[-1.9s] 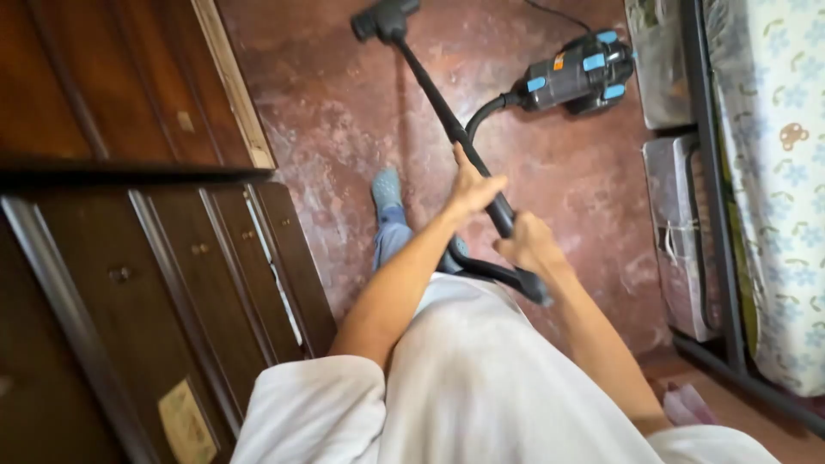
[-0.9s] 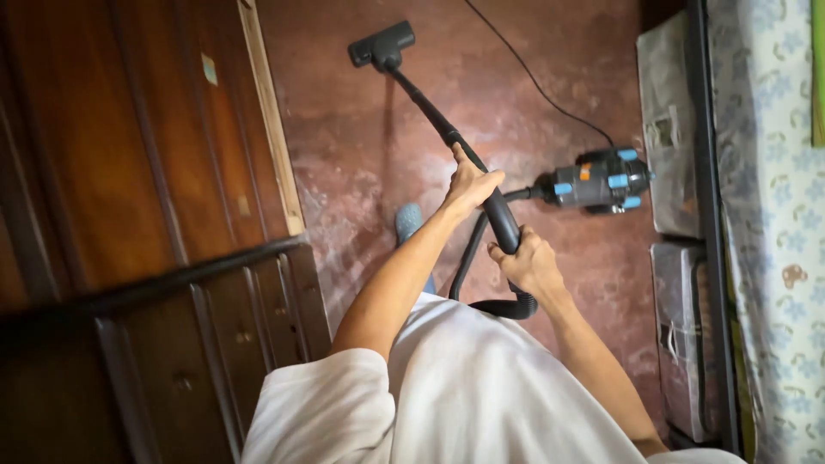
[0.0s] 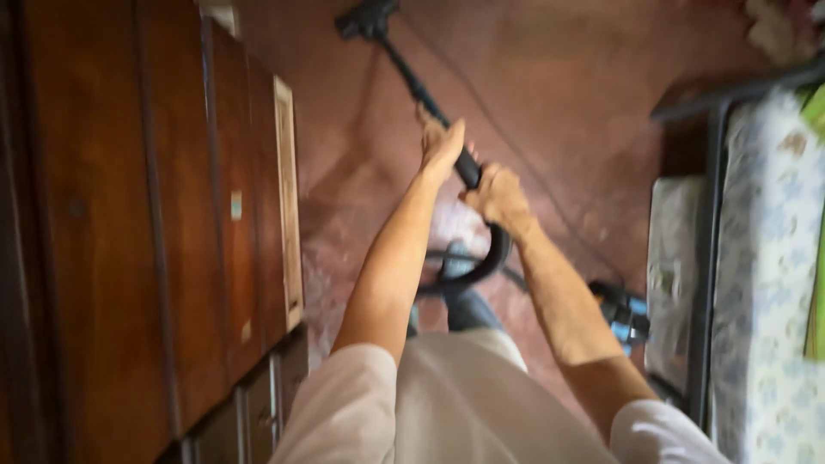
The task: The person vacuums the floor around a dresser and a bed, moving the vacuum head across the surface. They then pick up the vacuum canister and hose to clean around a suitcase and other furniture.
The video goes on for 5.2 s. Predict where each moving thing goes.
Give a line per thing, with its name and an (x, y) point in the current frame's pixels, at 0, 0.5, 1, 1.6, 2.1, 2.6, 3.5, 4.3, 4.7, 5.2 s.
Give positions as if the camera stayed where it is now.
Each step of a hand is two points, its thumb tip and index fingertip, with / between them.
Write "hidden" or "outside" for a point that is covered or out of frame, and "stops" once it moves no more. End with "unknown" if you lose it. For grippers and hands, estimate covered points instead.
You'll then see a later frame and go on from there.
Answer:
black vacuum wand with floor head and hose: (423, 98) (420, 42) outside outside outside outside outside outside outside outside
black and blue vacuum canister: (616, 316) (598, 291) hidden hidden hidden hidden hidden hidden hidden hidden
left hand: (462, 118)/(419, 101) (463, 58)/(419, 66) outside outside outside outside outside outside outside outside
right hand: (465, 190)/(485, 174) (510, 117)/(517, 95) outside outside outside outside outside outside outside outside

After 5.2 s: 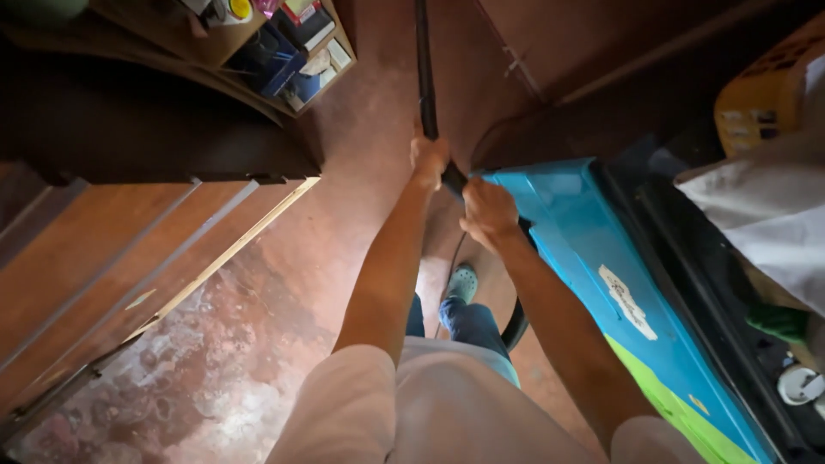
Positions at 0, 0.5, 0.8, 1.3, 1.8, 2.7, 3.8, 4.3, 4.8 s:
black vacuum wand with floor head and hose: (428, 111) (437, 145) (422, 118) (415, 130) (412, 137) (416, 154) (416, 129) (404, 142) (385, 166)
left hand: (443, 144)/(420, 123) (457, 181)/(427, 160) (445, 154)/(412, 134) (437, 162)/(408, 141) (435, 170)/(406, 149) (444, 186)/(408, 166) (431, 169)/(412, 134) (424, 209)/(396, 151) (377, 231)/(381, 167)
right hand: (466, 217)/(475, 194) (490, 254)/(495, 229) (477, 229)/(485, 207) (477, 237)/(480, 219) (470, 246)/(474, 224) (483, 267)/(491, 250) (447, 242)/(457, 224) (377, 257)/(390, 254) (314, 245)/(325, 243)

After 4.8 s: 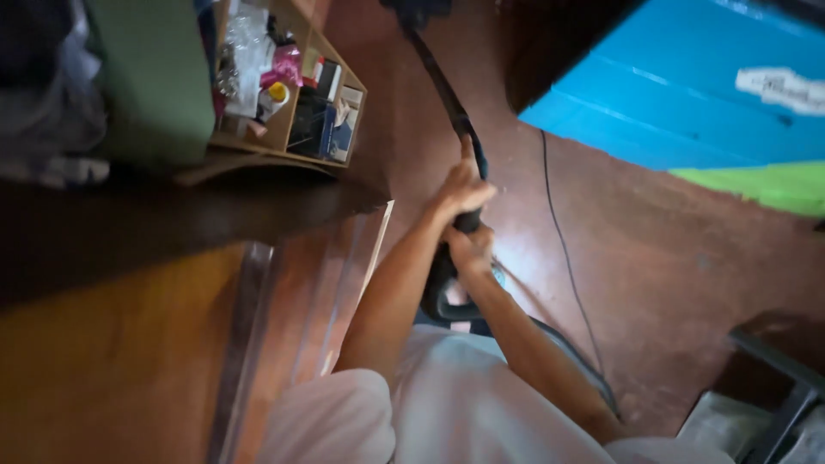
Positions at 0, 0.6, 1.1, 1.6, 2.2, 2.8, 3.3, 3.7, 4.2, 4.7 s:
black vacuum wand with floor head and hose: (463, 125) (452, 168) (449, 270) (453, 185) (446, 172) (440, 320) (455, 207) (486, 147) (476, 257) (475, 347)
left hand: (488, 186)/(457, 132) (484, 227)/(457, 177) (476, 324)/(452, 268) (472, 245)/(450, 184) (461, 235)/(440, 176) (462, 374)/(433, 300) (466, 270)/(449, 202) (497, 213)/(486, 148) (493, 312)/(465, 245) (498, 411)/(464, 336)
right hand: (444, 228)/(450, 223) (444, 262)/(448, 264) (439, 369)/(438, 372) (425, 272)/(425, 275) (420, 265)/(425, 269) (413, 423)/(421, 417) (419, 293)/(419, 294) (447, 235)/(448, 240) (451, 356)/(454, 354) (451, 461)/(455, 462)

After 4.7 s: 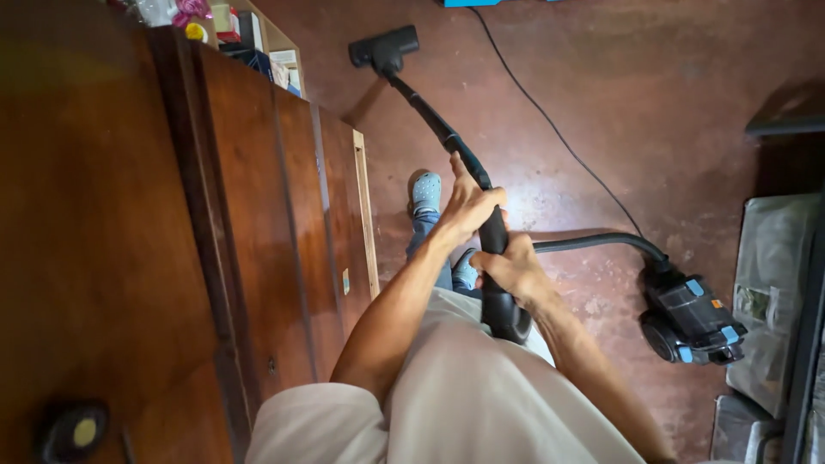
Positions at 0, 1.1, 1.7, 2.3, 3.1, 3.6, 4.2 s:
black vacuum wand with floor head and hose: (452, 142) outside (438, 48) outside (540, 97) (491, 12) outside
left hand: (502, 195)/(447, 157) (462, 53)/(422, 15) (476, 110)/(435, 65) (467, 49)/(425, 7) (601, 110)/(561, 106) (537, 6)/(535, 15) outside
right hand: (475, 260)/(480, 263) (438, 109)/(445, 114) (447, 163)/(454, 161) (432, 106)/(437, 112) (627, 200)/(638, 196) (631, 28)/(618, 23) outside

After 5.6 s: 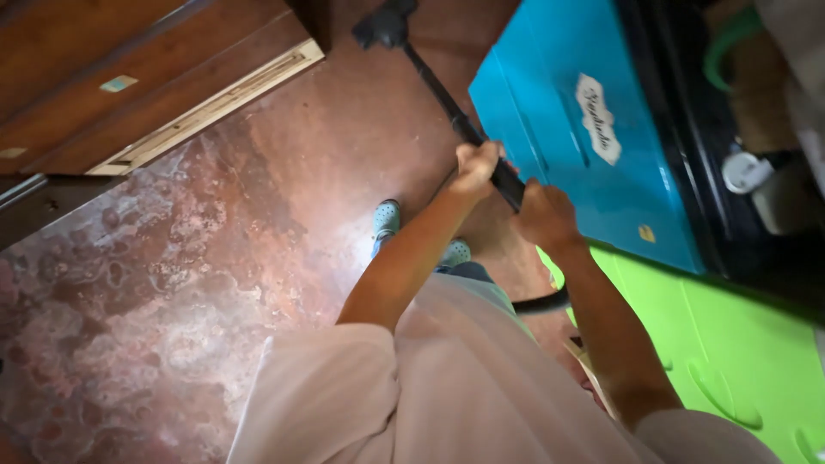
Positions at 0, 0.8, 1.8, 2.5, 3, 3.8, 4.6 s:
black vacuum wand with floor head and hose: (462, 125) (444, 129) (419, 135) (389, 113) (412, 157) (471, 229) (530, 276)
left hand: (500, 145)/(496, 151) (477, 164)/(434, 143) (461, 160)/(417, 145) (427, 148)/(384, 124) (446, 186)/(402, 166) (517, 265)/(466, 243) (582, 328)/(568, 314)
right hand: (523, 210)/(530, 198) (495, 229)/(506, 224) (480, 227)/(493, 213) (414, 194)/(425, 183) (451, 240)/(461, 225) (516, 330)/(533, 319) (583, 399)/(600, 384)

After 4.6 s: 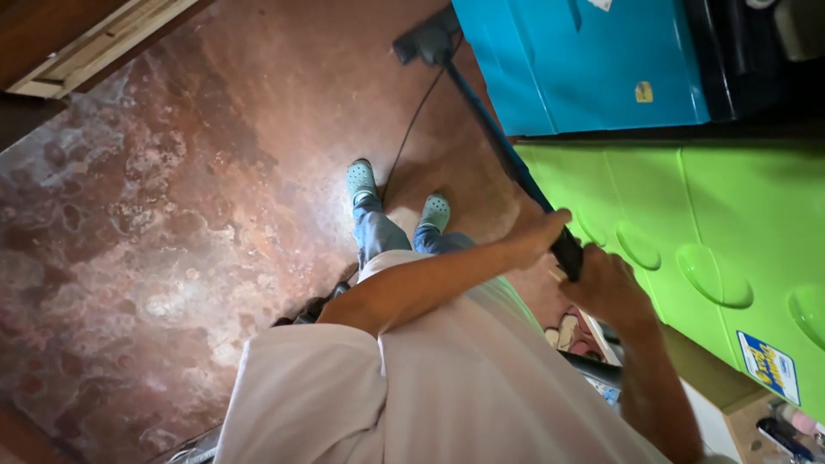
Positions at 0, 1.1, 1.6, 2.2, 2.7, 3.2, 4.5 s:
black vacuum wand with floor head and hose: (513, 165) (345, 17) (439, 153) (414, 143) (322, 123) (349, 197) (391, 272)
left hand: (568, 214)/(553, 208) (384, 48)/(343, 34) (492, 190)/(439, 174) (460, 166)/(429, 167) (364, 148)/(319, 140) (398, 228)/(356, 215) (443, 308)/(437, 289)
right hand: (567, 284)/(586, 270) (384, 115)/(396, 105) (498, 252)/(504, 243) (487, 230)/(496, 208) (373, 216)/(389, 194) (416, 291)/(418, 270) (471, 379)/(481, 370)

